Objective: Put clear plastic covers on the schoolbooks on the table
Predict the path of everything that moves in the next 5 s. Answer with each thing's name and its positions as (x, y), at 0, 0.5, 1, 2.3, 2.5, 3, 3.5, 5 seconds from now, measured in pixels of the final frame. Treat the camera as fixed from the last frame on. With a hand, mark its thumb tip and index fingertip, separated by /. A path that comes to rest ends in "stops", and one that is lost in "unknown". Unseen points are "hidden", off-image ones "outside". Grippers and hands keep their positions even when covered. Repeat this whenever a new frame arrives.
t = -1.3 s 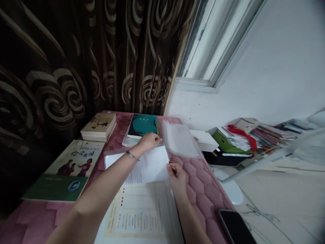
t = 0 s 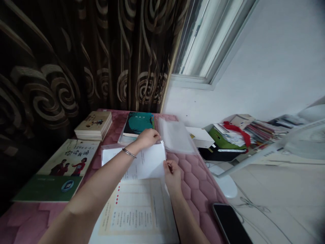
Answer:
left hand: (159, 137)/(159, 142) (160, 138)/(159, 142) (152, 133)/(152, 134) (108, 163)/(104, 168) (108, 163)/(105, 169) (104, 164)/(105, 166) (109, 161)/(111, 167) (113, 164)/(111, 170)

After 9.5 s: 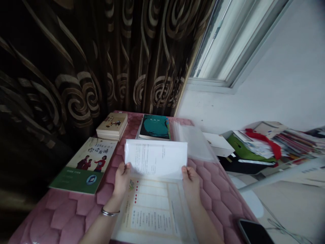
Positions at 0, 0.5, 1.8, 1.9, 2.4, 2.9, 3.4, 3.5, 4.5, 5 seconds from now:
blue math textbook with clear plastic cover: (155, 186) (155, 186) (156, 185) (155, 182) (155, 184) (149, 196) (150, 197) (150, 197) (149, 194) (149, 194)
left hand: (131, 164)/(129, 169) (129, 155)/(127, 157) (138, 160)/(137, 154) (150, 200)/(154, 191) (160, 236)/(163, 222) outside/(160, 235) (154, 201)/(156, 181) (155, 201)/(156, 181) (153, 163)/(151, 153) (150, 163)/(150, 152)
right hand: (182, 166)/(183, 173) (182, 166)/(181, 169) (177, 139)/(180, 147) (175, 139)/(179, 147) (174, 141)/(178, 148) (171, 152)/(171, 157) (166, 162)/(169, 153) (162, 170)/(164, 160) (159, 188)/(159, 176) (147, 159)/(152, 152)

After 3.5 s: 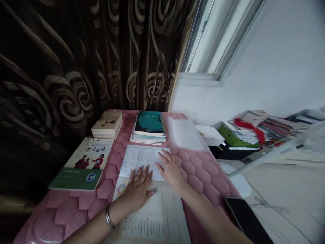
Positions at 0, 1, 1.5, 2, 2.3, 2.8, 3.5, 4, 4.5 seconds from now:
left hand: (152, 191)/(152, 173) (149, 157)/(147, 148) (146, 158)/(146, 148) (139, 154)/(131, 146) (137, 154)/(129, 146) (128, 175)/(126, 164) (129, 174)/(126, 165) (129, 174)/(126, 165) (138, 173)/(137, 163)
right hand: (157, 163)/(159, 153) (155, 179)/(155, 168) (143, 154)/(148, 147) (155, 154)/(165, 148) (155, 154)/(165, 148) (150, 154)/(155, 149) unknown

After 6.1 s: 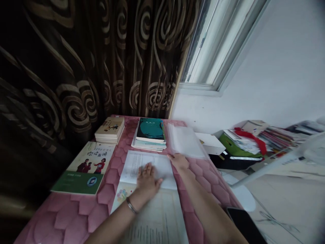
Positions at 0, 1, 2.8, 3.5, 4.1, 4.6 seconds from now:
blue math textbook with clear plastic cover: (147, 191) (147, 192) (160, 190) (152, 186) (138, 185) (138, 184)
left hand: (161, 178)/(154, 167) outside/(157, 236) (139, 195)/(149, 188) (160, 231)/(163, 212) outside (159, 243)/(165, 228)
right hand: (169, 154)/(173, 159) (153, 159)/(153, 154) unknown

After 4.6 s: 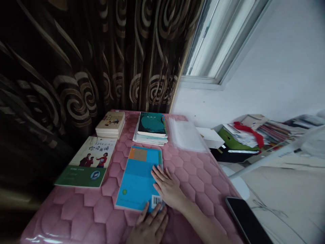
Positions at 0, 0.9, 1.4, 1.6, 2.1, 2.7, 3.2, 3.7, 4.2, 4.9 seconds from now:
blue math textbook with clear plastic cover: (141, 177) (143, 178) (143, 177) (144, 176) (150, 178) (149, 179) (149, 179) (150, 178) (156, 151) (162, 160)
left hand: (162, 231)/(168, 217) (124, 166)/(125, 166) (130, 164)/(129, 162) (132, 166)/(131, 161) (134, 166)/(129, 161) (137, 169)/(137, 159) (134, 167)/(131, 163) unknown
right hand: (154, 184)/(149, 171) (158, 170)/(159, 162) (160, 166)/(162, 161) (160, 165)/(164, 160) (170, 173)/(166, 162) (145, 177)/(148, 164) (154, 167)/(160, 158) (155, 167)/(158, 158) (156, 161)/(151, 153) (178, 161)/(172, 156)

